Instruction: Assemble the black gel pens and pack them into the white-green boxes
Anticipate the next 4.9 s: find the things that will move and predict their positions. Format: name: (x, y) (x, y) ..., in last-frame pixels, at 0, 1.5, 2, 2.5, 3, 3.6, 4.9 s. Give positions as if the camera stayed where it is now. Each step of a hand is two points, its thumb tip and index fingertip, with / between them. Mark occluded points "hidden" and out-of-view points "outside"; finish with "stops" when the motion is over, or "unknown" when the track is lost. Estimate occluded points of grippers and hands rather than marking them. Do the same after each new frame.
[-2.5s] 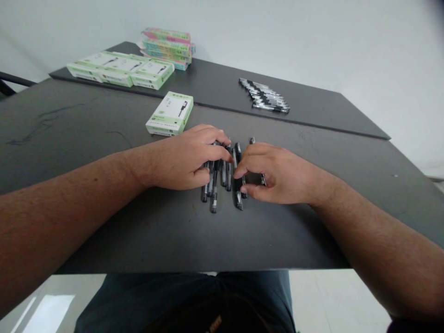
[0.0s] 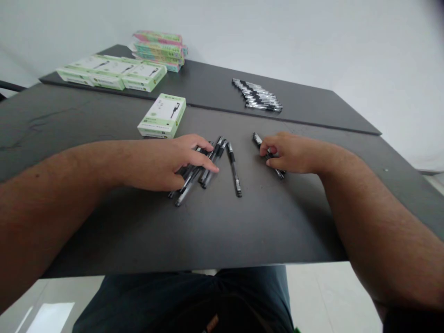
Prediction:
bunch of black gel pens: (203, 168) (222, 170) stops
black gel pen: (270, 154) (279, 139) (279, 139) (279, 139) (279, 139) hidden hidden
left hand: (185, 174)/(215, 171) (213, 198)/(229, 168) (219, 203)/(231, 165) (228, 202)/(233, 167) (223, 203)/(233, 167) (197, 171)/(216, 169) (215, 162)/(212, 140)
right hand: (270, 163)/(260, 157) (250, 164)/(237, 153) (251, 162)/(236, 141) (243, 156)/(224, 138) (246, 167)/(226, 148) (250, 158)/(235, 138) (254, 153)/(241, 138)

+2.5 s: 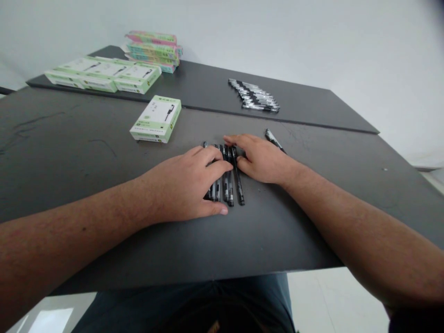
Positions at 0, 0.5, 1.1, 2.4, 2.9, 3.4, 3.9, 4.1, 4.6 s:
bunch of black gel pens: (225, 175) (223, 176) (222, 174) (222, 174) (232, 162) (217, 145) (270, 143) (269, 146) (263, 146)
left hand: (225, 207)/(230, 171) (220, 208)/(230, 171) (192, 177)/(212, 173) (211, 166)/(207, 143) (227, 184)/(217, 140) (215, 158)/(210, 154) (256, 141)/(250, 137) (180, 81)/(170, 68) (159, 89)/(141, 81)
right hand: (240, 159)/(221, 140) (243, 170)/(223, 151) (248, 161)/(231, 140) (251, 156)/(237, 141) (246, 154)/(237, 146) (240, 127)/(249, 134) (256, 125)/(255, 128) (255, 128)/(256, 130) (249, 132)/(249, 135)

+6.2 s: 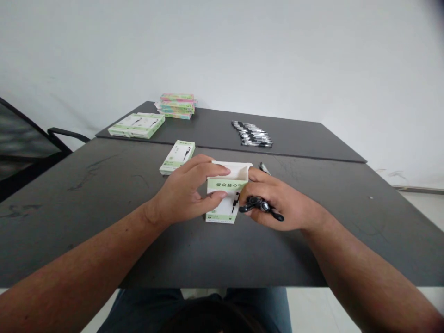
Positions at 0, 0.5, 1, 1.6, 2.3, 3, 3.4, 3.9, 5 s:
bunch of black gel pens: (260, 205) hidden (225, 135) (222, 138) (227, 174) (228, 184) (231, 192) (230, 192) (231, 196)
white-green pen box: (225, 193) (225, 183) (223, 183) (223, 182) (221, 181) (227, 183) (231, 190) (231, 191) (233, 194)
left hand: (220, 189)/(226, 175) (222, 195)/(214, 181) (220, 193)/(213, 176) (219, 191)/(214, 173) (219, 190)/(213, 168) (222, 197)/(219, 176) (226, 204)/(226, 185) (223, 202)/(225, 184) (215, 201)/(218, 197)

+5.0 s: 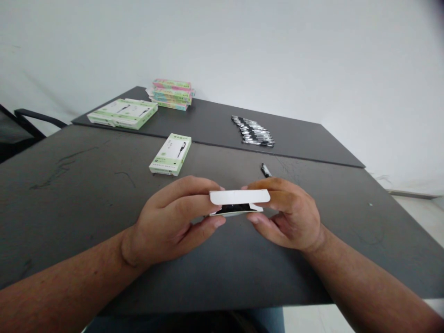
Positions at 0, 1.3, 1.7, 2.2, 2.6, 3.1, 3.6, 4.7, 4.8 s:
bunch of black gel pens: (237, 208) (232, 201) (233, 198) hidden hidden hidden hidden hidden hidden
white-green pen box: (237, 204) (233, 204) (232, 204) (215, 204) (208, 205) stops
left hand: (216, 213)/(221, 212) (212, 209)/(217, 207) (212, 208)/(218, 202) (210, 179)/(205, 169) (202, 176)/(198, 167) (200, 173)/(199, 161) (200, 176)/(201, 165) stops
right hand: (243, 218)/(245, 208) (245, 214)/(247, 201) (244, 214)/(248, 197) (289, 164)/(295, 153) (281, 164)/(278, 158) (268, 146)/(263, 140) (261, 146)/(256, 139) stops

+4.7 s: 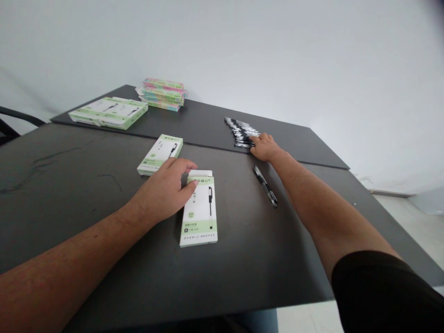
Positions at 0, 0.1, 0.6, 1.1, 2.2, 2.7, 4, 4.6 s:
white-green pen box: (199, 210) (199, 210) (203, 202) (187, 191) (185, 188) stops
black gel pen: (267, 185) (267, 185) (267, 185) (267, 185) (220, 184) (206, 194) hidden hidden
small bunch of black gel pens: (248, 144) (248, 146) (267, 163) (249, 195) (261, 182) (261, 184) (243, 198) (242, 200)
left hand: (194, 181)/(194, 170) (194, 181)/(194, 170) (218, 235)/(229, 220) (189, 221)/(196, 223) (236, 169)/(234, 153) (221, 182)/(215, 176) (234, 211)/(239, 197) (232, 207)/(238, 195)
right hand: (251, 148)/(250, 138) (251, 148)/(251, 141) (271, 168)/(272, 167) (254, 197)/(254, 193) (263, 188)/(261, 182) (264, 189)/(262, 180) (254, 205)/(243, 197) (253, 215)/(241, 216)

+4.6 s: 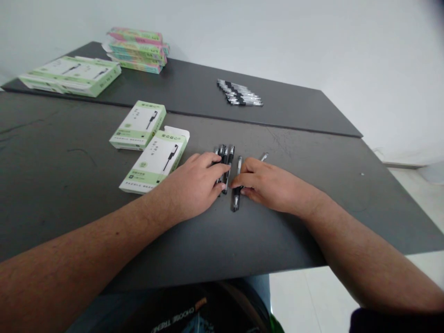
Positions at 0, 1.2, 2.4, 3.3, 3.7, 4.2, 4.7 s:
left hand: (222, 182)/(230, 169) (225, 188)/(228, 166) (223, 197)/(231, 175) (228, 197)/(231, 179) (207, 179)/(223, 176) (209, 184)/(229, 176) (221, 179)/(220, 158)
right hand: (245, 189)/(232, 190) (252, 174)/(235, 161) (248, 170)/(241, 159) (240, 176)/(233, 169) (242, 173)/(236, 167) (242, 172)/(236, 165) (247, 167)/(236, 159)

